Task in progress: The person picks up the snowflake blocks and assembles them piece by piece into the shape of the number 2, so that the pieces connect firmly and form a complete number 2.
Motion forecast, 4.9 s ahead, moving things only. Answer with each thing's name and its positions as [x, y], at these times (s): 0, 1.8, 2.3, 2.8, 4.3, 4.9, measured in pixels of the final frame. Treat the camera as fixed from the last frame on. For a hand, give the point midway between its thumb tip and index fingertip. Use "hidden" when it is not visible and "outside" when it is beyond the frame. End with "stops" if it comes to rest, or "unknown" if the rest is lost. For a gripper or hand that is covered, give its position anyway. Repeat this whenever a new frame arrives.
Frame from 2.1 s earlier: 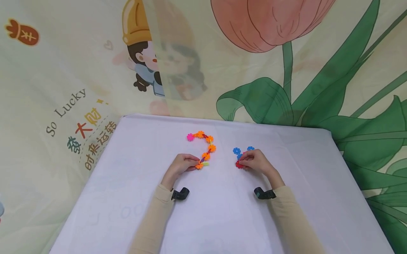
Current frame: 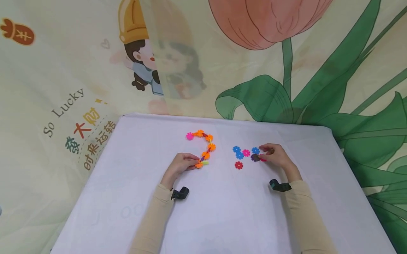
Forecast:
yellow-green snowflake block: [205, 163] [205, 163] [205, 163] [218, 156] [204, 169] [201, 169]
right hand: [259, 152] [236, 150] [205, 164] [217, 159] [203, 173] [200, 174]

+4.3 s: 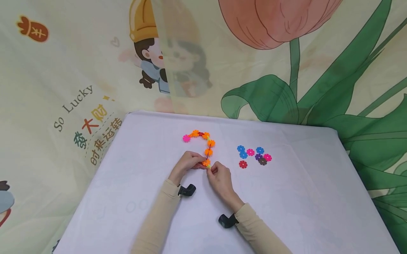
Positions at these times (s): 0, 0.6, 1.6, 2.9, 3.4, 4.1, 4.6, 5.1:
curved chain of mostly orange snowflake blocks: [211, 143] [211, 143] [209, 143] [201, 143] [201, 142] [200, 142] [200, 142] [200, 138]
yellow-green snowflake block: [209, 167] [206, 167] [205, 167] [205, 166] [204, 167] [204, 166] [203, 164] [202, 161]

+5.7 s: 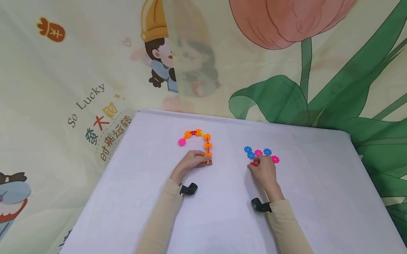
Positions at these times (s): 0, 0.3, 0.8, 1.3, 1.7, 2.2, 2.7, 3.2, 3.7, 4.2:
red snowflake block: [252, 164] [249, 164] [216, 162] [210, 166] [208, 167] [208, 167] [207, 167] [206, 167] stops
right hand: [250, 164] [244, 164] [217, 161] [210, 165] [209, 165] [209, 164] [209, 164] [207, 165] stops

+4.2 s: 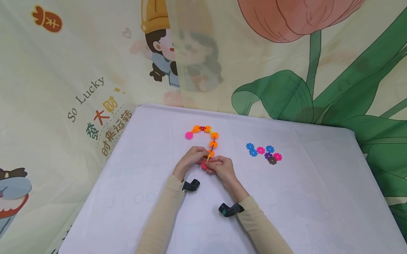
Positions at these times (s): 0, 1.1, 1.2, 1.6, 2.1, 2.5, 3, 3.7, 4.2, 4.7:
curved chain of mostly orange snowflake blocks: [214, 136] [218, 138] [217, 138] [214, 142] stops
blue snowflake block: [250, 146] [250, 146] [250, 146] [250, 146] [250, 146] [249, 148] [215, 160] [212, 161] [209, 163] [208, 161]
left hand: [209, 156] [208, 158] [209, 157] [207, 158] [205, 161] [205, 161] [205, 160] [205, 161] [204, 163] [202, 159]
right hand: [206, 163] [210, 164] [210, 164] [213, 162] [249, 144] [250, 148] [215, 161] [213, 162] [211, 165] [250, 155]

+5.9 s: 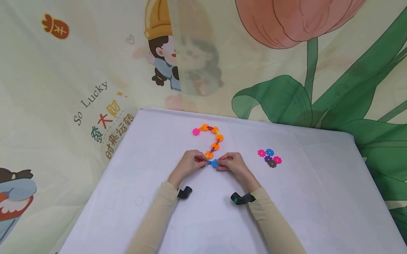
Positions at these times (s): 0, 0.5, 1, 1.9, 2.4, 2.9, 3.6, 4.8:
curved chain of mostly orange snowflake blocks: [216, 146] [221, 148] [222, 148] [224, 147] [226, 149] [226, 146] stops
blue snowflake block: [270, 152] [270, 152] [270, 152] [270, 152] [270, 152] [273, 151] [237, 162] [227, 163]
pink snowflake block: [261, 153] [261, 153] [248, 157] [226, 163] [223, 164] stops
left hand: [207, 163] [207, 163] [209, 165] [212, 164] [211, 163] [212, 165] [222, 164] [222, 163]

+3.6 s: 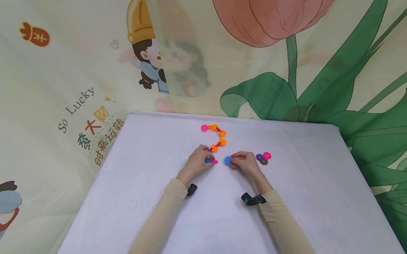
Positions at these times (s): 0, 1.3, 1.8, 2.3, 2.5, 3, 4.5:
blue snowflake block: [228, 160] [218, 162] stops
pink snowflake block: [267, 155] [267, 155] [267, 155] [267, 155] [268, 154] [254, 151] [224, 161]
right hand: [230, 158] [221, 160] [220, 160] [265, 156] [267, 157] [248, 156] [262, 160]

